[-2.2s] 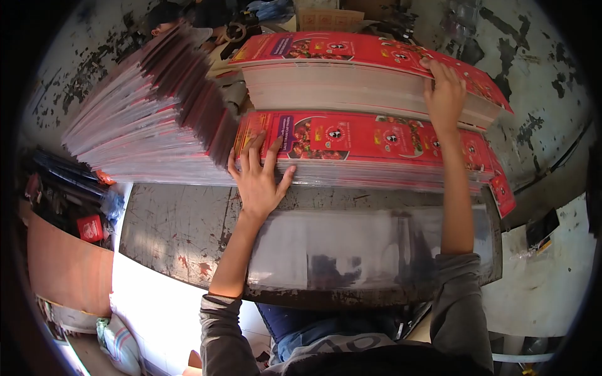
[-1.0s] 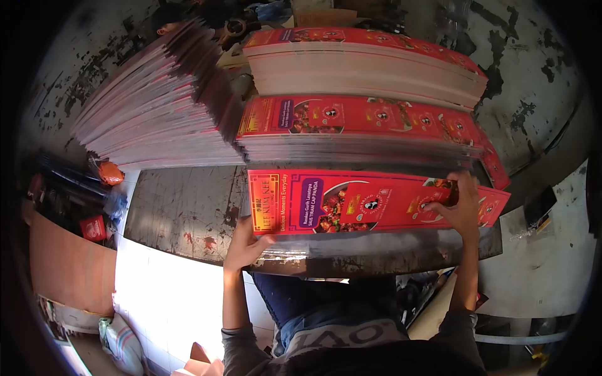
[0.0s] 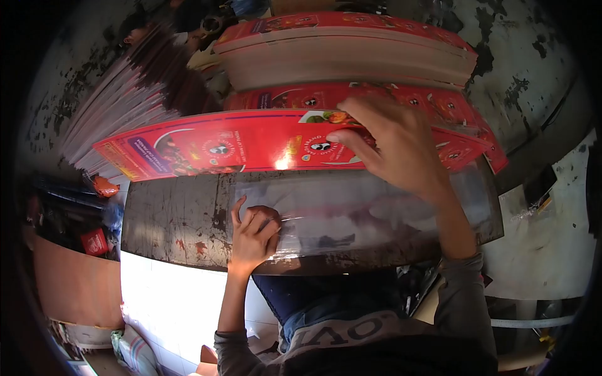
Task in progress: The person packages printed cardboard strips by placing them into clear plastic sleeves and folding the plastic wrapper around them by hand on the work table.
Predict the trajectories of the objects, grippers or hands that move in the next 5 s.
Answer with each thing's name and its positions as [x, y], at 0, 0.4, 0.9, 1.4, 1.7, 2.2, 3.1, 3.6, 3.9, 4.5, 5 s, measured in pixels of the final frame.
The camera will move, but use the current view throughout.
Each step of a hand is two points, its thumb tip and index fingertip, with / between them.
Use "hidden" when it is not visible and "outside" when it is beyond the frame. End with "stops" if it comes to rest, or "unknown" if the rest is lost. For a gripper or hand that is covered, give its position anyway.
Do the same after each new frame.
red printed cardboard strip: [296, 141] [270, 182] [361, 171] [355, 171] [362, 168] [361, 170] [361, 171] [363, 168] [361, 172] [366, 197] [368, 207]
clear plastic sleeve: [362, 214] [361, 233] [348, 221] [347, 223] [349, 224] [348, 224] [350, 223] [350, 222] [350, 220] [358, 214] [365, 217]
left hand: [273, 230]/[275, 227] [263, 225]/[260, 219] [251, 207]/[246, 199] [240, 206]/[228, 188] [239, 205]/[228, 189] [240, 204]/[230, 190] [240, 205]/[231, 193] [240, 205]/[227, 194] [239, 207]/[226, 195] [239, 203]/[230, 192] [241, 201]/[233, 190]
right hand: [334, 138]/[347, 117] [301, 175]/[310, 156] [393, 164]/[406, 154] [389, 164]/[402, 152] [395, 161]/[406, 148] [397, 162]/[408, 149] [397, 164]/[407, 150] [396, 161]/[408, 148] [396, 164]/[408, 152] [391, 189]/[400, 171] [387, 212]/[397, 180]

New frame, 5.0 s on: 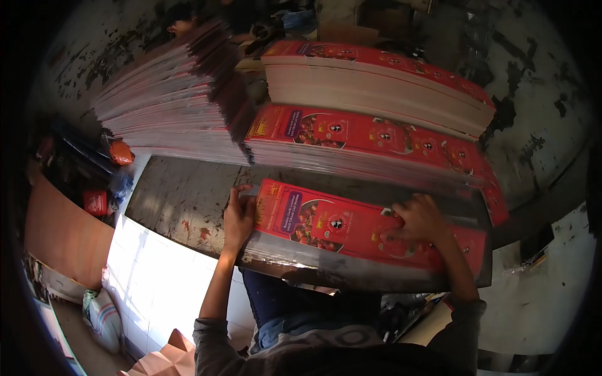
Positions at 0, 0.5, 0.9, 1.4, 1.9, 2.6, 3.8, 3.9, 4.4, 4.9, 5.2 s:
red printed cardboard strip: [367, 231] [370, 231] [364, 223] [363, 226] [360, 225] [359, 224] [345, 222] stops
clear plastic sleeve: [362, 241] [367, 239] [362, 231] [359, 232] [355, 236] [355, 235] [334, 238] [334, 237] [337, 237] [339, 235] [335, 237]
left hand: [254, 200]/[249, 189] [283, 213]/[286, 187] [280, 209]/[281, 186] [283, 207]/[278, 187] [269, 198]/[265, 181] [267, 186]/[263, 179] [248, 207]/[247, 207] [248, 208]/[247, 207] [248, 209]/[246, 208] [248, 238]/[243, 214] [244, 236]/[234, 216]
right hand: [383, 240]/[398, 213] [433, 254]/[451, 227] [431, 237]/[448, 212] [428, 235]/[447, 212] [456, 229]/[466, 215] [464, 226]/[472, 215] [272, 186]/[269, 181] [273, 186]/[267, 181] [273, 187]/[265, 183] [267, 189]/[253, 180] [270, 190]/[254, 179]

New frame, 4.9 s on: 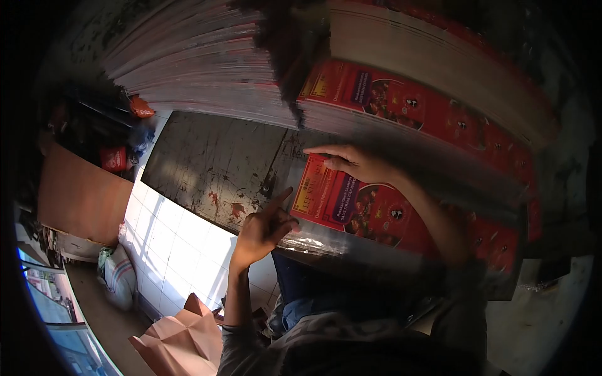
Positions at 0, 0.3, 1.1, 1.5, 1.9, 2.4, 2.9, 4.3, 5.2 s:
red printed cardboard strip: [410, 218] [407, 219] [415, 227] [419, 225] [418, 225] [420, 224] [418, 225] [416, 229] [415, 231]
clear plastic sleeve: [400, 231] [395, 233] [408, 239] [415, 233] [416, 229] stops
left hand: [292, 222]/[288, 191] [288, 220]/[276, 194] [291, 192]/[288, 180] [340, 193]/[336, 171] [336, 190]/[329, 173] [336, 188]/[335, 169] [336, 190]/[335, 171] [336, 188]/[329, 180] [335, 185]/[328, 180]
right hand: [323, 166]/[305, 151] [327, 166]/[307, 151] [449, 175]/[437, 136] [486, 229]/[498, 213] [482, 226]/[496, 215] [483, 226]/[496, 220] stops

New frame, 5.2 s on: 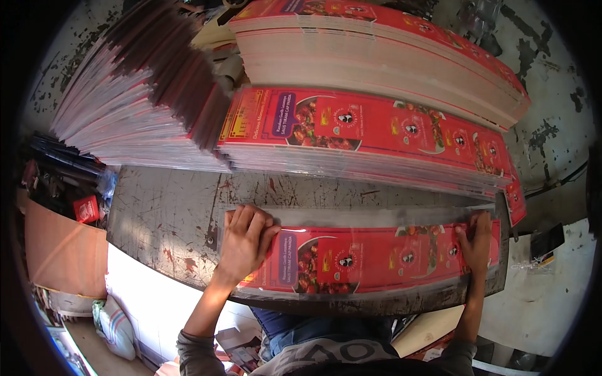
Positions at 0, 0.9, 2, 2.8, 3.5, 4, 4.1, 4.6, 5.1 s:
red printed cardboard strip: [374, 258] [376, 264] [378, 266] [375, 263] [368, 299] [373, 308] [376, 301] [383, 118] [380, 120]
clear plastic sleeve: [373, 252] [374, 254] [375, 256] [373, 254] [368, 298] [374, 306] [376, 299] [383, 122] [379, 124]
left hand: [276, 228]/[267, 225] [274, 225]/[260, 226] [273, 222]/[262, 223] [269, 225]/[258, 226] [264, 307]/[268, 288] [263, 312]/[263, 302] [252, 305]/[248, 290] [253, 134]/[226, 104] [275, 149]/[268, 129]
right hand: [456, 228]/[472, 222] [457, 229]/[469, 224] [459, 225]/[470, 226] [463, 226]/[472, 228] [487, 293]/[496, 287] [509, 292]/[532, 279] [512, 282]/[526, 261] [503, 150]/[509, 143] [499, 127]/[509, 116]

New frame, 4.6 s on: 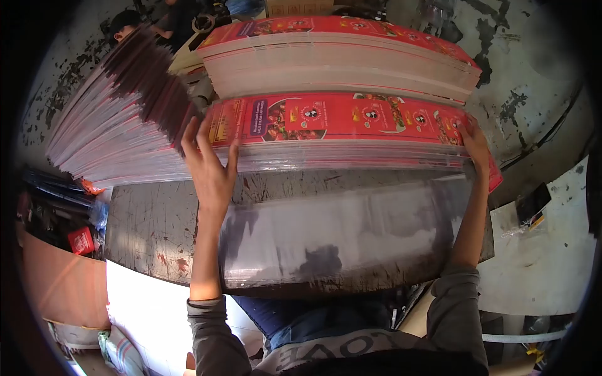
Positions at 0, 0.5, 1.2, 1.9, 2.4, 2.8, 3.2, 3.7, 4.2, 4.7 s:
red printed cardboard strip: [339, 24] [339, 24] [346, 28] [357, 202] [375, 202] [383, 198] [382, 198] [378, 163] [200, 174] [189, 195]
clear plastic sleeve: [353, 232] [353, 232] [353, 232] [353, 232] [353, 232] [353, 232] [353, 232] [345, 241] stops
left hand: [227, 137]/[203, 113] [246, 148]/[239, 132] [234, 154]/[238, 145] [189, 197]/[203, 183] [203, 225]/[219, 211] [244, 241]/[231, 217] [250, 236]/[237, 212] [244, 238]/[241, 231] [250, 244]/[248, 240] [246, 246]/[243, 237]
right hand: [463, 120]/[469, 114] [449, 97]/[458, 86] [387, 47]/[381, 33] [383, 237]/[384, 184] [404, 199]/[417, 180] [410, 193]/[422, 178] [406, 193]/[420, 179] [415, 148]/[436, 129] [205, 180]/[237, 140] [186, 198]/[202, 164]

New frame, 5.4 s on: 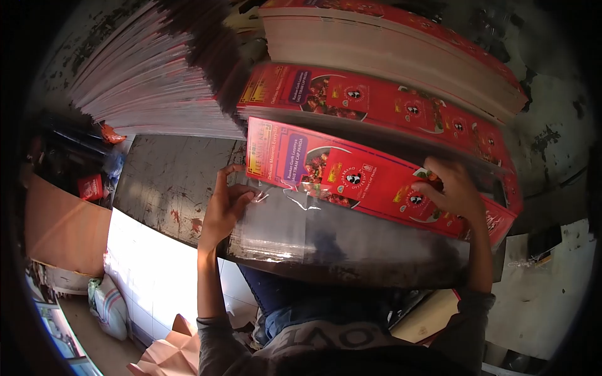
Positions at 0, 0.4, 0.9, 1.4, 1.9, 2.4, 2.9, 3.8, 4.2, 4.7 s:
red printed cardboard strip: [384, 183] [362, 179] [385, 177] [385, 175] [386, 176] [386, 176] [382, 186] [382, 204] [382, 205] [381, 221]
clear plastic sleeve: [362, 235] [356, 233] [357, 232] [357, 231] [357, 232] [359, 232] [358, 231] [373, 228] stops
left hand: [251, 194]/[244, 173] [250, 190]/[243, 170] [249, 189]/[241, 173] [248, 188]/[241, 175] [248, 190]/[248, 179] [247, 191]/[248, 181] [246, 189]/[249, 176] [279, 187]/[279, 166] [278, 185]/[276, 165] [279, 189]/[276, 175]
right hand: [413, 185]/[429, 174] [374, 175]/[396, 159] [398, 172]/[419, 157] [400, 171]/[420, 156] [400, 172]/[414, 153] [400, 172]/[415, 153] [393, 183]/[410, 164] [459, 211]/[472, 188] [458, 208]/[473, 187] [459, 209]/[475, 196]

